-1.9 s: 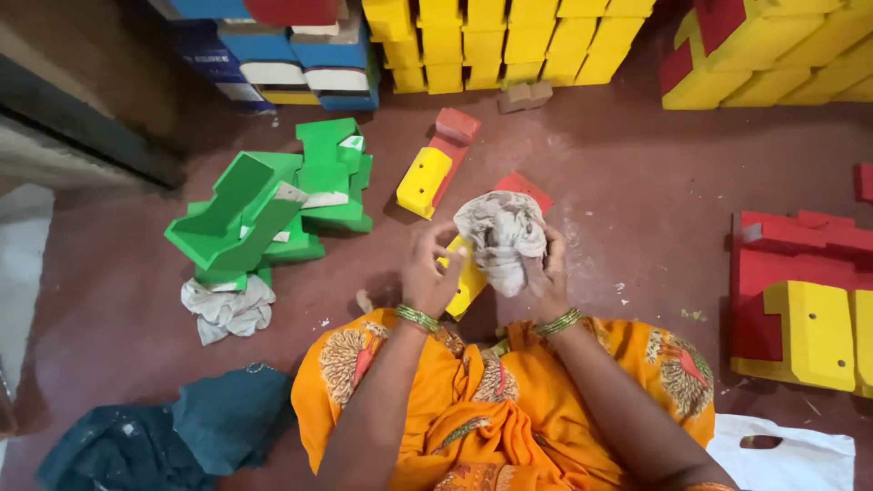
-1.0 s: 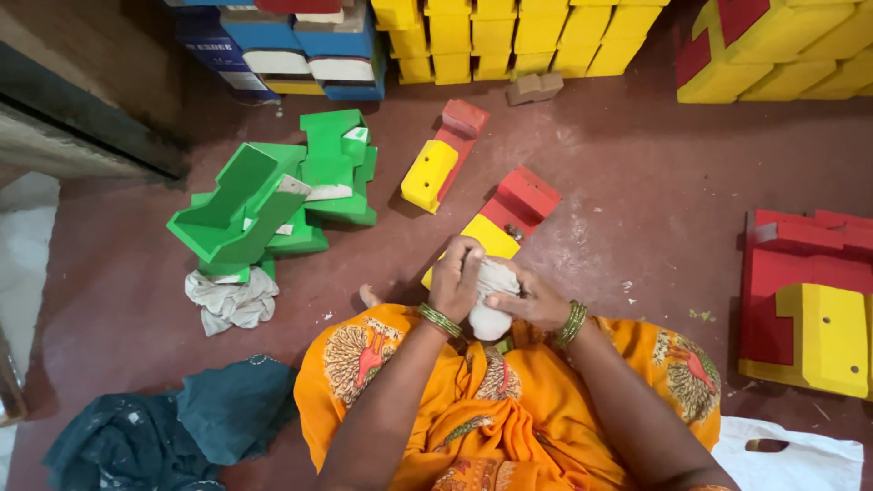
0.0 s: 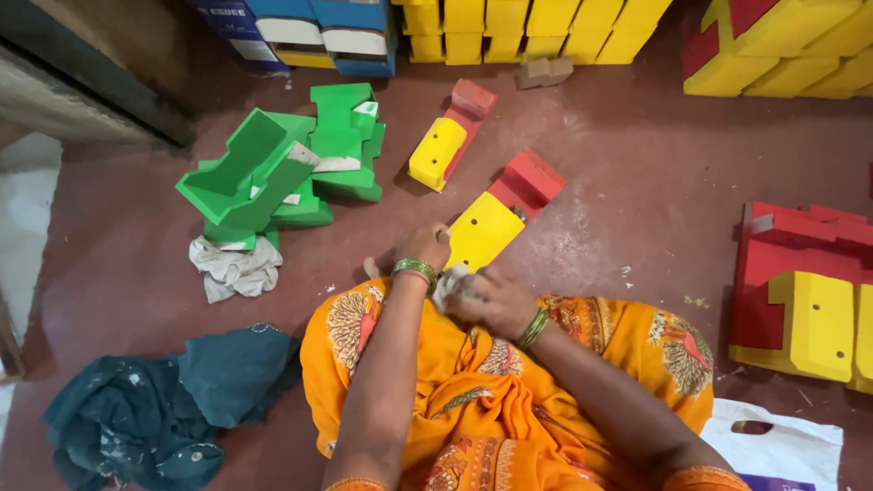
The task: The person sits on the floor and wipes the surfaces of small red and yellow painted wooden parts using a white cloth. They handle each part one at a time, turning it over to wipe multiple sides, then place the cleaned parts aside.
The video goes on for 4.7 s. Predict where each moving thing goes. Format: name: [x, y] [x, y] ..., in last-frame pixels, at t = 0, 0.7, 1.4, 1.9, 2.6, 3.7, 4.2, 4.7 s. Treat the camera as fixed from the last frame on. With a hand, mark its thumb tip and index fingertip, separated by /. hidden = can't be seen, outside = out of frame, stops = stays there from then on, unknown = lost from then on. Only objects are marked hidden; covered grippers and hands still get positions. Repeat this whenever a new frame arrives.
stained white wiping cloth: [454, 288] [483, 243] [470, 221] [502, 249] [596, 212] [590, 201] [551, 177] [531, 193]
red and yellow wooden toy truck: [501, 215] [503, 222] [504, 222] [507, 223] [496, 223] [486, 189] [483, 190] [489, 157]
left hand: [446, 233]/[446, 231] [458, 214]/[453, 238] [440, 195]/[439, 207] [455, 205]/[450, 212] [451, 263]/[457, 199] [457, 214]/[472, 185] [460, 224]/[475, 184] [461, 216]/[446, 170]
right hand: [471, 310]/[450, 306] [485, 278]/[472, 261] [467, 246]/[459, 231] [503, 290]/[478, 266] [599, 209]/[611, 183] [590, 210]/[603, 182] [554, 197]/[557, 174] [529, 208]/[536, 193]

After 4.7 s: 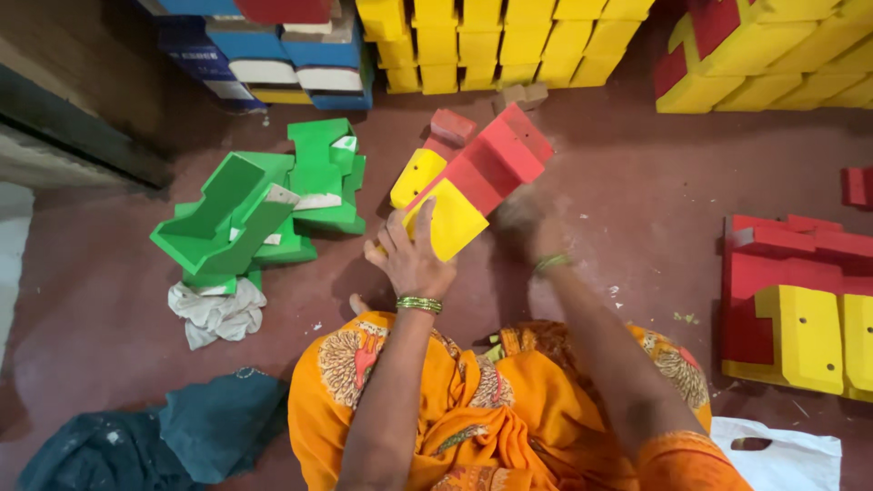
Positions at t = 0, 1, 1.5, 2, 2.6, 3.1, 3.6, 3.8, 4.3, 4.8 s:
stained white wiping cloth: [516, 213] [573, 208] [587, 210] [539, 234] [546, 230] [554, 224] [553, 262] [581, 233] [569, 215] [575, 211]
red and yellow wooden toy truck: [471, 184] [488, 242] [468, 256] stops
left hand: [447, 242]/[429, 198] [462, 285]/[451, 221] [447, 292]/[439, 227] [462, 285]/[441, 220] stops
right hand: [515, 228]/[521, 212] [575, 230]/[564, 203] [584, 222]/[586, 194] [548, 260]/[536, 244] [556, 247]/[548, 217] [553, 241]/[546, 220] [549, 265]/[540, 249] [572, 244]/[580, 241] [568, 239]/[555, 210] [575, 241]/[565, 204]

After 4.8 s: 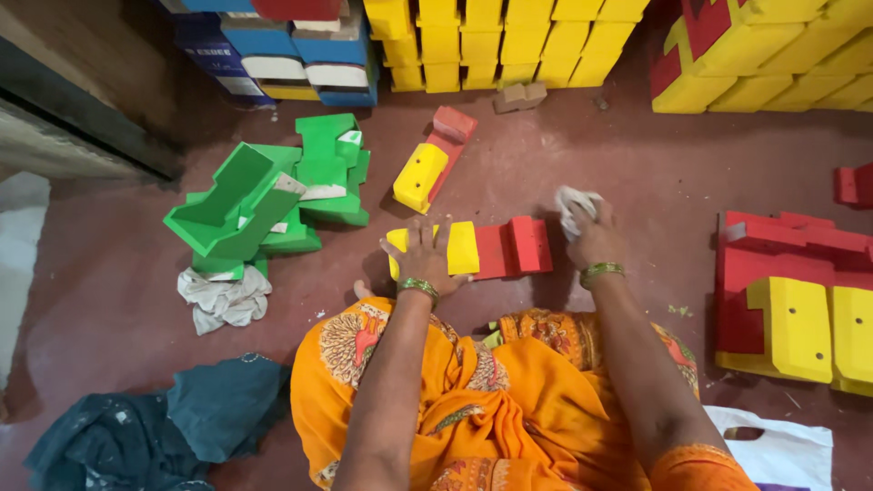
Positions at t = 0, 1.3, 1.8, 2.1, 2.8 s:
stained white wiping cloth: [574, 210] [527, 235] [538, 221] [547, 268] [565, 264]
right hand: [574, 240]/[564, 203] [536, 253]/[526, 231] [546, 240]/[532, 213] [562, 270]/[545, 252] [575, 276]/[569, 260]

